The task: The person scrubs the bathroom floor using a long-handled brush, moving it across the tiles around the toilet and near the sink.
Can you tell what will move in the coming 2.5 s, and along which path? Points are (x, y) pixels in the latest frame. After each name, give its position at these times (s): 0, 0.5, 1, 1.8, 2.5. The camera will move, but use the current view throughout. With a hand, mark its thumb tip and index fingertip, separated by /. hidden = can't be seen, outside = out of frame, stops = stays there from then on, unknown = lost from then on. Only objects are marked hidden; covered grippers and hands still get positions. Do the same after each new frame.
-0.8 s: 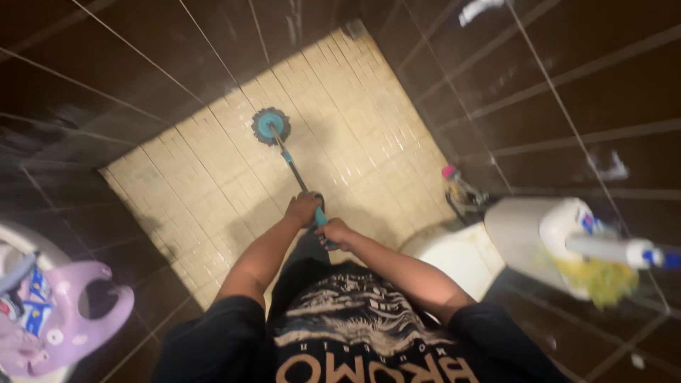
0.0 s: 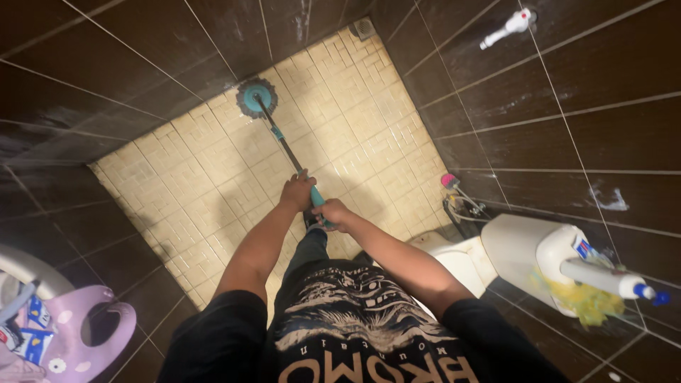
teal long-handled round floor brush: (284, 144) (342, 216) (377, 262) (321, 167) (315, 140)
left hand: (308, 200)/(313, 184) (370, 268)/(372, 253) (407, 323)/(405, 306) (335, 214)/(341, 200) (331, 197)/(338, 177)
right hand: (314, 211)/(317, 212) (378, 288)/(378, 288) (410, 336)/(412, 331) (339, 228)/(339, 233) (335, 201)/(336, 205)

